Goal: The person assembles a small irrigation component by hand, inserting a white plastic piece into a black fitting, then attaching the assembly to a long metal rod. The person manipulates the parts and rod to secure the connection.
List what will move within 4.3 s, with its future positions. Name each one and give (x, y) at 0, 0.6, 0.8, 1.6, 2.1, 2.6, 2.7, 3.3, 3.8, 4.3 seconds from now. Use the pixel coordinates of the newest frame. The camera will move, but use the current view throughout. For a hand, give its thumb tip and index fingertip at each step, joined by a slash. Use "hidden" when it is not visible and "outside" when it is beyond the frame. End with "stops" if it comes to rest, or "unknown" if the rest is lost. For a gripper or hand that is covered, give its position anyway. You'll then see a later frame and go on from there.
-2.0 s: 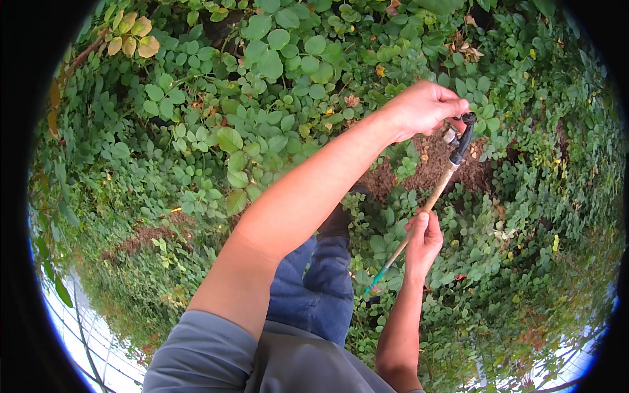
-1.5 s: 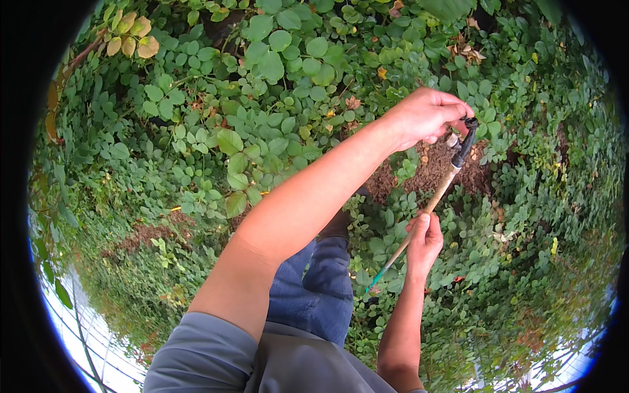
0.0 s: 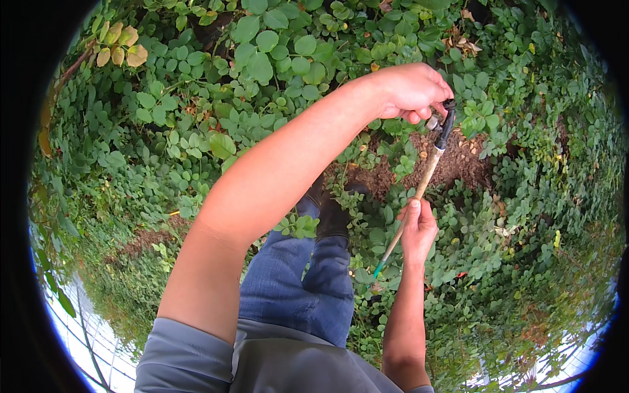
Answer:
long spray wand with black head: (426, 180) (433, 183) (434, 184) (426, 186) (431, 192) (445, 213) (431, 214) (384, 234) (386, 244) (451, 263)
small black and white plastic insert: hidden (454, 103) (455, 102) (448, 106) (458, 111) (461, 111) (461, 100) hidden hidden (532, 167)
left hand: (446, 97)/(450, 101) (452, 106)/(460, 105) (451, 101)/(461, 103) (445, 97)/(450, 99) (459, 121)/(461, 111) (463, 116)/(466, 103) (461, 103)/(466, 91) (491, 61)/(484, 47) (529, 94)/(515, 73) (539, 172)/(535, 154)
right hand: (414, 201)/(408, 201) (420, 205)/(413, 205) (420, 207)/(413, 206) (414, 209)/(407, 209) (422, 218)/(404, 216) (420, 237)/(425, 223) (424, 266)/(423, 258) (349, 296)/(352, 298) (350, 291)/(350, 293) (400, 293)/(401, 290)

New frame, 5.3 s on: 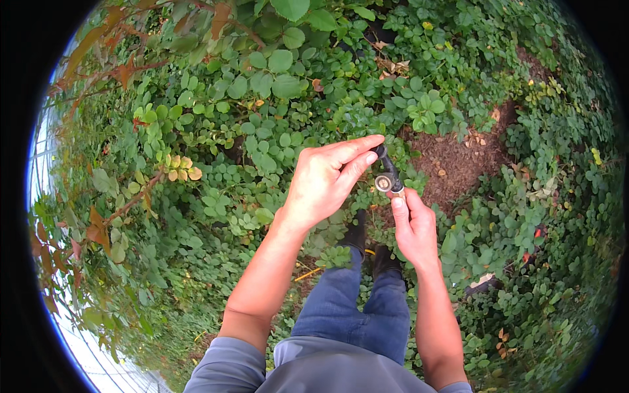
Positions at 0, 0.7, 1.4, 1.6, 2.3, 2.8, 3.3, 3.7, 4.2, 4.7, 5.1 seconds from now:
long spray wand with black head: (397, 195) (415, 235) (404, 256) (401, 259) (382, 242) (382, 248) (396, 267) (403, 274) (366, 196) (358, 191) (368, 208)
small black and white plastic insert: (374, 150) (378, 162) hidden hidden hidden (354, 188) (364, 185) (365, 185) (361, 191) (360, 194) (360, 196)
left hand: (373, 158)/(374, 139) (373, 171)/(379, 150) (341, 192)/(355, 162) (345, 190)/(357, 168) (340, 196)/(354, 172) (346, 199)/(359, 176) (350, 197)/(362, 176) (355, 191)/(363, 172) (352, 184)/(357, 179) (346, 186)/(361, 178) (352, 188)/(370, 179)
right hand: (394, 200)/(392, 195) (386, 178)/(370, 170) (360, 183)/(358, 191) (360, 186)/(358, 197) (363, 188)/(346, 200) (362, 198)/(344, 196) (361, 199)/(357, 194) (363, 196)/(358, 194) (347, 202)/(353, 198) (345, 191)/(345, 188) (348, 215)/(351, 193)

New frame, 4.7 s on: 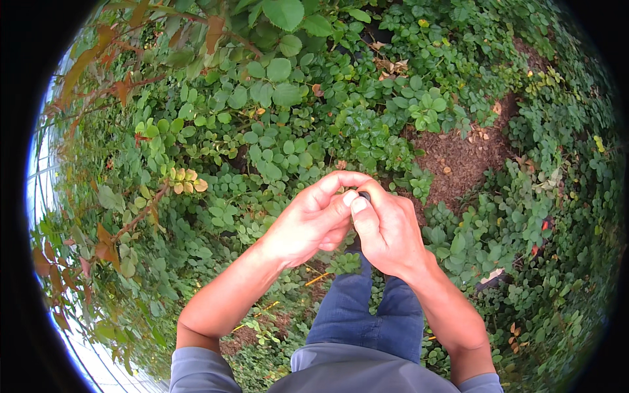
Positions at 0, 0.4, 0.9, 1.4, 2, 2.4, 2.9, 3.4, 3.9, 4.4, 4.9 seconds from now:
long spray wand with black head: (365, 198) (376, 214) (368, 207) (422, 264) (421, 276) (387, 213) (391, 213) (422, 271) (423, 271) (381, 227) (370, 228)
small black and white plastic insert: (367, 201) (367, 203) (379, 194) (392, 185) (390, 188) (375, 187) (381, 187) (395, 185) hidden hidden hidden
small black-rimmed metal nozzle disc: hidden hidden hidden hidden hidden hidden (362, 198) (370, 196) (379, 194) (370, 193) (363, 198)
left hand: (352, 194)/(367, 184) (359, 196)/(376, 185) (357, 195)/(371, 186) (333, 205)/(361, 182) (329, 203)/(354, 161) (350, 205)/(370, 158) (347, 194)/(367, 154) (371, 212)/(380, 181) (385, 208)/(375, 182) (369, 205)/(365, 181) (358, 208)/(360, 184)
right hand: (352, 200)/(351, 195) (356, 222)/(358, 200) (357, 214)/(356, 193) (386, 207)/(383, 184) (369, 213)/(367, 180) (359, 207)/(362, 191) (364, 208)/(367, 196) (374, 196)/(376, 197) (394, 203)/(377, 184) (382, 202)/(369, 188) (373, 205)/(363, 191)

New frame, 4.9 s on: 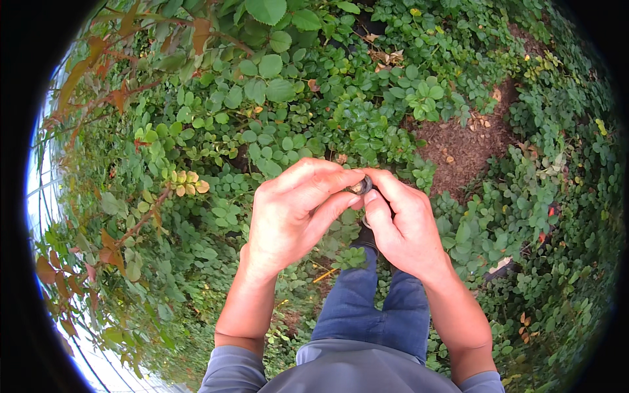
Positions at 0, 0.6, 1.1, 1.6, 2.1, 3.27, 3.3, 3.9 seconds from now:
long spray wand with black head: (368, 218) (360, 218) (354, 191) (345, 200) (347, 198) (365, 221) (365, 221) (340, 189)
brass nozzle cap: hidden hidden (305, 216) hidden hidden (346, 187) (346, 186) (329, 185)
small black-rimmed metal nozzle disc: (357, 187) (349, 187) (342, 192) hidden hidden hidden hidden hidden
left hand: (353, 198)/(353, 173) (352, 197)/(343, 178) (351, 201)/(336, 190) (326, 190)/(344, 176) (334, 189)/(344, 173) (352, 200)/(338, 165) (355, 201)/(340, 168) (336, 192)/(318, 184)
right hand: (369, 195)/(358, 180) (365, 199)/(351, 184) (360, 201)/(345, 181) (350, 213)/(342, 191) (347, 210)/(339, 188) (365, 196)/(354, 182) (364, 197)/(353, 183) (347, 196)/(340, 179)

